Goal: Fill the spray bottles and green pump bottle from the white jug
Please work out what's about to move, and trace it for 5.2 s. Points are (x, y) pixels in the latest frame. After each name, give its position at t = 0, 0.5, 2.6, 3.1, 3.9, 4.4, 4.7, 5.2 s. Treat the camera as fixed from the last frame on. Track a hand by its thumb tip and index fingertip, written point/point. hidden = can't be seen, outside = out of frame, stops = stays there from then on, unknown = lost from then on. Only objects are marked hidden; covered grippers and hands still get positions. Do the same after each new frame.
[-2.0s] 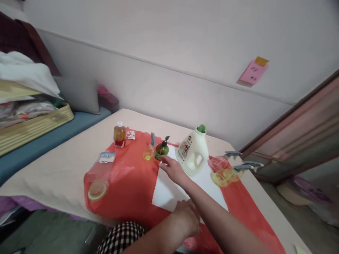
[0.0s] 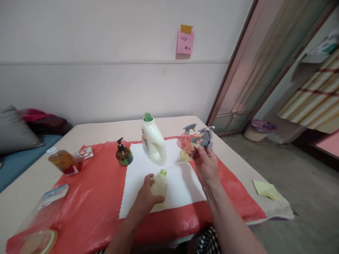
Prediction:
translucent yellow spray bottle: (159, 188) (148, 179) (144, 187) stops
grey trigger spray head: (206, 139) (171, 159) (161, 163) stops
white jug with green spout: (154, 141) (154, 141) (195, 190) (191, 187) stops
left hand: (162, 198)/(154, 176) (153, 188)/(145, 171) (163, 177)/(170, 172) (161, 175)/(169, 174) stops
right hand: (197, 146)/(194, 146) (175, 162)/(175, 162) unknown

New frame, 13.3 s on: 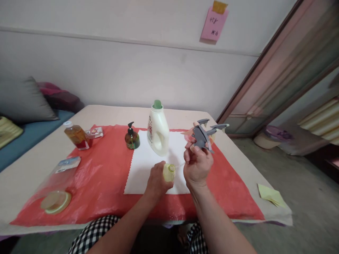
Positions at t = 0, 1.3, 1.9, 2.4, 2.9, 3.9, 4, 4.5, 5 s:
translucent yellow spray bottle: (168, 174) (167, 165) (165, 165) (165, 165) (165, 165) (169, 162) (168, 161) (168, 163) (175, 166)
grey trigger spray head: (200, 138) (167, 147) (165, 148) (165, 149) (168, 149) (183, 140) (183, 139) (185, 139) (195, 140)
left hand: (170, 181)/(167, 162) (169, 173)/(163, 156) (166, 173)/(161, 156) (166, 173)/(162, 155) (164, 170)/(161, 154) (161, 159)/(167, 160) (164, 161)/(164, 158) (160, 160)/(166, 160) (184, 181)/(161, 161)
right hand: (193, 146)/(192, 144) (172, 156)/(171, 147) (168, 157)/(167, 153) (168, 159)/(168, 153) (167, 155)/(168, 153) (184, 146)/(178, 147) (185, 145)/(179, 146) (185, 147)/(181, 145) (191, 145)/(187, 148)

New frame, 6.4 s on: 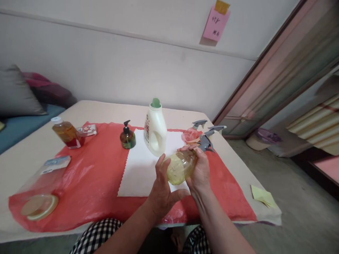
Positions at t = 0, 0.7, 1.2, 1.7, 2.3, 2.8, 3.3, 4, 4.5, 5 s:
translucent yellow spray bottle: (181, 167) (176, 164) (187, 162) (205, 152) stops
grey trigger spray head: (205, 143) (201, 142) (216, 138) (223, 144) (219, 143) stops
dark green pump bottle: (128, 140) (128, 140) (128, 140) (128, 140) (128, 140) (126, 141) (141, 155) (177, 203) (145, 165) (145, 168)
black pump head: (126, 126) (126, 126) (126, 126) (126, 126) (126, 126) (125, 128) (150, 140) (197, 150) (177, 150) (170, 153)
left hand: (184, 186)/(167, 157) (179, 178)/(163, 155) (184, 182)/(165, 156) (176, 175)/(167, 159) (168, 169)/(165, 160) (149, 163)/(146, 152) (148, 171)/(145, 151) (184, 211)/(183, 184) (154, 169)/(145, 153) (152, 163)/(136, 147)
right hand: (196, 147)/(192, 149) (194, 146)/(189, 146) (209, 142)/(204, 143) (213, 143)/(215, 146) (202, 148)/(208, 147) (122, 134)/(126, 130) (140, 145)/(144, 142) (196, 153)/(189, 151) (175, 155)/(178, 154) (168, 151)/(168, 145)

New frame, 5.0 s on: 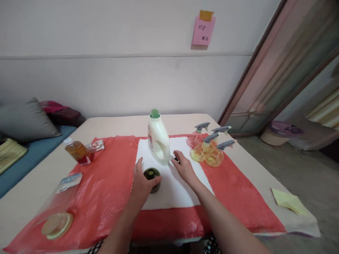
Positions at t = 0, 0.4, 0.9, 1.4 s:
white jug with green spout: (158, 139) (158, 139) (201, 182) (205, 204)
left hand: (157, 174)/(141, 158) (153, 168)/(139, 158) (176, 179)/(168, 165) (176, 182)/(183, 178)
right hand: (173, 160)/(172, 153) (162, 149)/(164, 149) (202, 182)/(207, 181) (231, 233)/(221, 215)

